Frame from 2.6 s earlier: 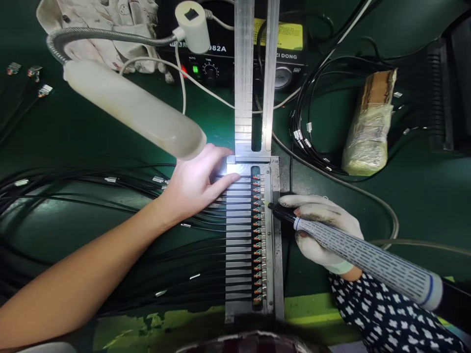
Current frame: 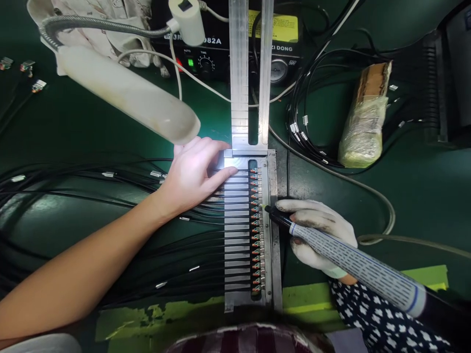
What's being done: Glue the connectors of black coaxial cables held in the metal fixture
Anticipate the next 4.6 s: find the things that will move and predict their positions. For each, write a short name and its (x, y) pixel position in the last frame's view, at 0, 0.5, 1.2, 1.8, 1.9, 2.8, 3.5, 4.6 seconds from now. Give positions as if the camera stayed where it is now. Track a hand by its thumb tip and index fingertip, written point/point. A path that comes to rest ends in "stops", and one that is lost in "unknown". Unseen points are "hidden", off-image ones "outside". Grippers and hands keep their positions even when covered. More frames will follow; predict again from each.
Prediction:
glue dispenser syringe pen: (359, 263) (362, 264) (361, 258) (361, 276) (359, 274) (372, 282) (365, 291) (366, 287)
right hand: (285, 237)/(291, 223) (286, 237)/(291, 223) (287, 232)/(292, 219) (286, 245)/(291, 231) (287, 245)/(292, 231) (294, 255)/(298, 236) (291, 262)/(292, 243) (292, 258)/(295, 241)

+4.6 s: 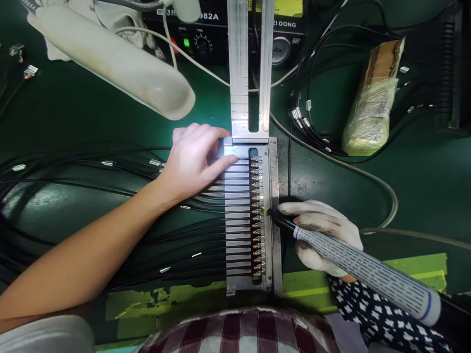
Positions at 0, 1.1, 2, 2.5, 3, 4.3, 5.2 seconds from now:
glue dispenser syringe pen: (366, 269) (366, 284) (368, 285) (366, 297) (369, 300) (369, 310) (370, 308)
right hand: (292, 243)/(296, 226) (289, 254)/(290, 238) (295, 258)/(297, 236) (292, 264)/(294, 246) (294, 271)/(293, 251) (296, 283)/(294, 259) (297, 281)/(295, 256)

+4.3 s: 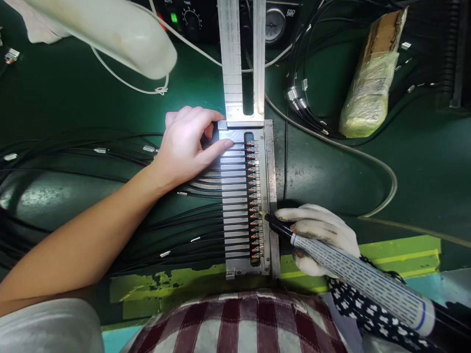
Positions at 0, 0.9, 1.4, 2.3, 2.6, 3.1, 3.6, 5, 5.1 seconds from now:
glue dispenser syringe pen: (362, 277) (363, 274) (365, 295) (364, 292) (363, 289) (361, 286) (362, 301) (361, 299) (368, 308)
right hand: (292, 256)/(290, 236) (292, 254)/(291, 234) (296, 266)/(293, 249) (294, 265)/(292, 248) (294, 263)/(291, 246) (292, 263)/(293, 241) (292, 275)/(290, 255) (293, 270)/(290, 252) (299, 280)/(295, 258)

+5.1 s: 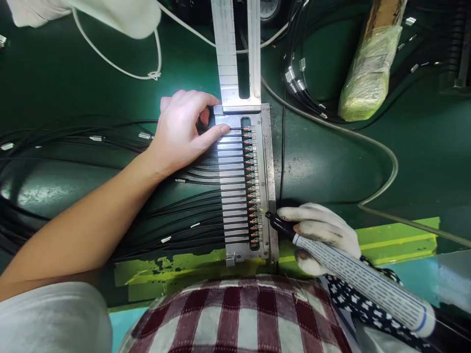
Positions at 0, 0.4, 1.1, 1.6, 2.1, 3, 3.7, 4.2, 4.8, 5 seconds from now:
glue dispenser syringe pen: (364, 278) (359, 284) (361, 286) (359, 282) (358, 295) (360, 296) (358, 315) (358, 311) (359, 314) (357, 310)
right hand: (296, 256)/(293, 238) (293, 260)/(290, 243) (294, 263)/(290, 244) (293, 260)/(290, 241) (293, 270)/(290, 251) (294, 272)/(290, 251) (294, 288)/(290, 264) stops

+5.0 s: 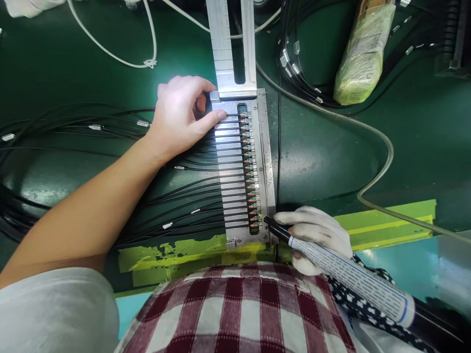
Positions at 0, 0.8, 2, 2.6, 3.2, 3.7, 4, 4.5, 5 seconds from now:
glue dispenser syringe pen: (352, 276) (352, 288) (351, 286) (352, 299) (355, 301) (355, 300) (353, 296) (353, 295) (383, 245)
hinged metal cable fixture: (245, 168) (244, 168) (244, 168) (243, 168) (243, 168) (244, 168) (244, 168) (243, 168) (247, 184)
left hand: (227, 110)/(220, 93) (226, 113)/(220, 96) (227, 112)/(219, 96) (235, 115)/(212, 94) (235, 118)/(213, 95) (234, 116)/(212, 95) (234, 115)/(213, 95) (229, 114)/(213, 96) (224, 110)/(217, 97)
right hand: (293, 258)/(290, 240) (292, 268)/(288, 247) (292, 265)/(290, 246) (293, 277)/(290, 255) (297, 279)/(291, 257) (295, 277)/(292, 257) (296, 276)/(292, 256) (294, 273)/(291, 253) (361, 245)/(345, 224)

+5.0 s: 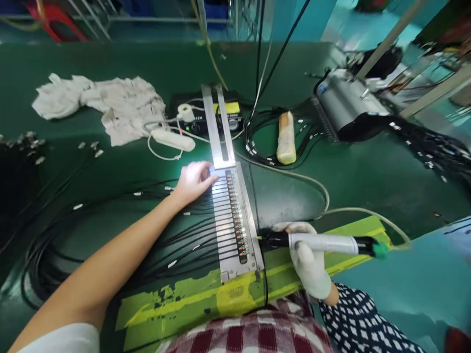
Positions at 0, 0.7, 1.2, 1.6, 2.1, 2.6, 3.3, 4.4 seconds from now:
glue dispenser syringe pen: (324, 243) (397, 182) (329, 180) (304, 164) (286, 97) (273, 107) stops
tape-wrapped cardboard sleeve: (286, 138) (305, 145) (255, 210) (252, 211) (290, 136) (283, 138) stops
hinged metal cable fixture: (235, 222) (240, 231) (240, 231) (240, 231) (238, 225) (239, 219) (235, 219) (235, 222)
bundle of black coaxial cables: (121, 240) (121, 240) (121, 240) (121, 240) (121, 240) (121, 240) (121, 240) (140, 230)
left hand: (216, 175)/(212, 168) (292, 170)/(301, 140) (229, 227)/(247, 208) (238, 238)/(242, 203) (228, 181)/(227, 161) (204, 177)/(206, 171) (203, 176)/(203, 172) (188, 348)/(201, 276)
right hand: (298, 239)/(291, 230) (431, 174)/(388, 166) (324, 178)/(299, 174) (325, 166)/(284, 155) (281, 132)/(291, 118) (220, 100)/(221, 91) (246, 276)/(232, 270) (258, 231)/(241, 233)

